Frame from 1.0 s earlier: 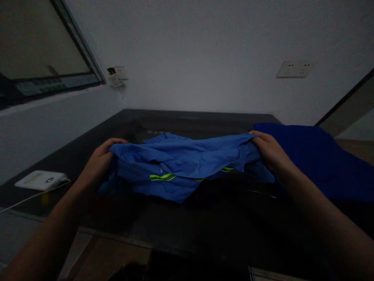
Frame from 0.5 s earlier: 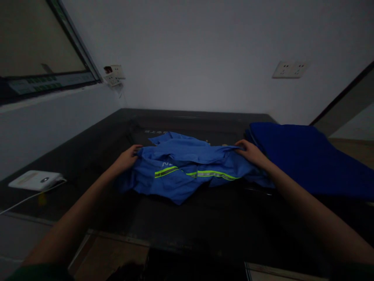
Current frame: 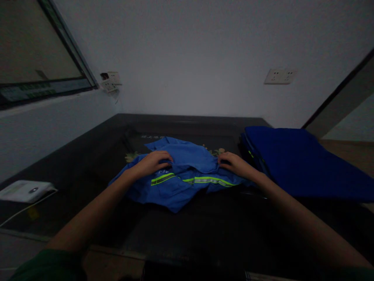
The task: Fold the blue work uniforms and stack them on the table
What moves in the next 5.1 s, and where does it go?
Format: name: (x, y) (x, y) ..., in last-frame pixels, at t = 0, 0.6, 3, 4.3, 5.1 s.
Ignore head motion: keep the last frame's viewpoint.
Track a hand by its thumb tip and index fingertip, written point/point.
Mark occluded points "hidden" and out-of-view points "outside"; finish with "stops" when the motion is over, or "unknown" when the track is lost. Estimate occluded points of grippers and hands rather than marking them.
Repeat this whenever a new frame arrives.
light blue work shirt with reflective stripe: (186, 175) (184, 177) (235, 110) (211, 170) (210, 166)
left hand: (172, 166)/(173, 164) (157, 154)/(156, 157) unknown
right hand: (221, 166)/(219, 166) (228, 162)/(226, 159) unknown

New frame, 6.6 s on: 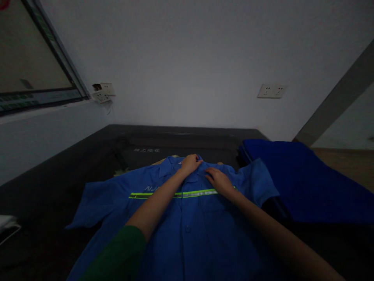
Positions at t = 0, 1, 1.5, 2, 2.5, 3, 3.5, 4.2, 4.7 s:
light blue work shirt with reflective stripe: (183, 221) (182, 221) (182, 220) (181, 221) (180, 219) (181, 215) (180, 216) (181, 219) (182, 208)
left hand: (201, 161)/(199, 160) (162, 162)/(163, 163) (153, 164)/(152, 166) (153, 161)/(155, 158) (162, 157)/(168, 159) (163, 156)/(167, 158) (168, 157)/(171, 155) (165, 172)/(164, 162) (167, 163)/(165, 156)
right hand: (207, 175)/(204, 172) (183, 162)/(179, 161) (169, 158)/(168, 154) (182, 150)/(178, 148) (199, 157)/(192, 160) (198, 156)/(196, 158) (194, 154)/(193, 155) (198, 172)/(200, 163) (197, 162)/(200, 154)

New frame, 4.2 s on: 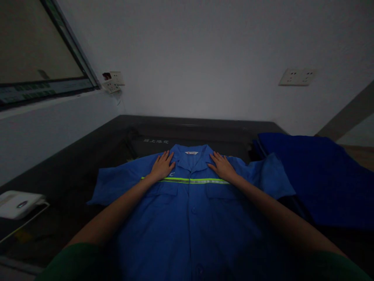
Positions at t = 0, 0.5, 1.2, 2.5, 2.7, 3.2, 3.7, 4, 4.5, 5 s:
light blue work shirt with reflective stripe: (190, 209) (190, 199) (190, 192) (191, 187) (191, 186) (190, 186) (191, 185) (190, 185) (191, 186) (191, 188)
left hand: (175, 163)/(174, 153) (176, 155)/(175, 147) (177, 142)/(175, 144) (197, 147)/(200, 144) (191, 141)/(194, 139) (181, 137)/(181, 138) (194, 141)/(195, 136) (196, 146)/(200, 145) (198, 153)/(198, 150) (201, 159)/(200, 150)
right hand: (209, 165)/(210, 155) (208, 155)/(210, 146) (211, 144)/(211, 144) (210, 142)/(210, 135) (210, 136)/(204, 136) (206, 139)/(206, 138) (207, 138)/(205, 135) (206, 141)/(204, 141) (204, 150)/(204, 144) (204, 149)/(205, 144)

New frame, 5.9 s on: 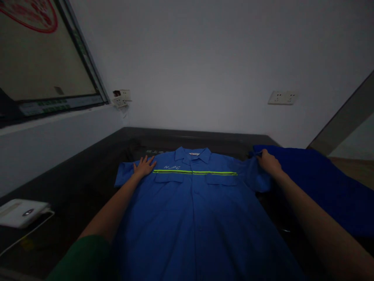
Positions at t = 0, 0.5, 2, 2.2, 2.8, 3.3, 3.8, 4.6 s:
left hand: (156, 162)/(153, 156) (194, 154)/(196, 150) (160, 160)/(163, 154) (122, 168)/(121, 168) (129, 165)/(126, 163) (129, 166)/(122, 154) (123, 172)/(126, 169) (132, 173)/(131, 167)
right hand: (257, 156)/(261, 155) (263, 167)/(268, 156) (229, 178)/(225, 172) (225, 176)/(223, 170) (179, 148)/(179, 146) (180, 147)/(178, 145) (174, 147)/(172, 146) (156, 164)/(155, 156)

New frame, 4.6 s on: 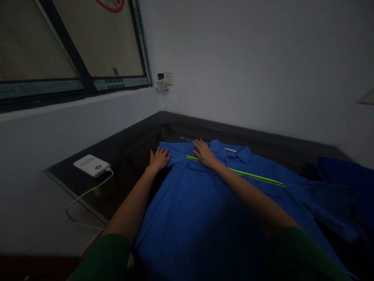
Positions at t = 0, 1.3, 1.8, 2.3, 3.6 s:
light blue work shirt with reflective stripe: (219, 201) (229, 215) (225, 217) (228, 222) (223, 219)
left hand: (170, 155)/(169, 149) (135, 278)/(139, 260) unknown
right hand: (194, 152)/(193, 144) outside outside outside outside

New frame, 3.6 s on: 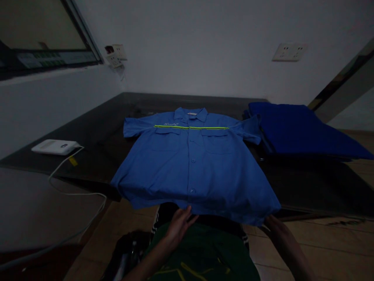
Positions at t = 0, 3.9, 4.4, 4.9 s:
light blue work shirt with reflective stripe: (190, 158) (185, 153) (192, 152) (184, 150)
left hand: (191, 206)/(190, 208) (113, 202)/(120, 195) unknown
right hand: (264, 217)/(259, 217) (149, 134)/(147, 132) (133, 123)/(134, 123) unknown

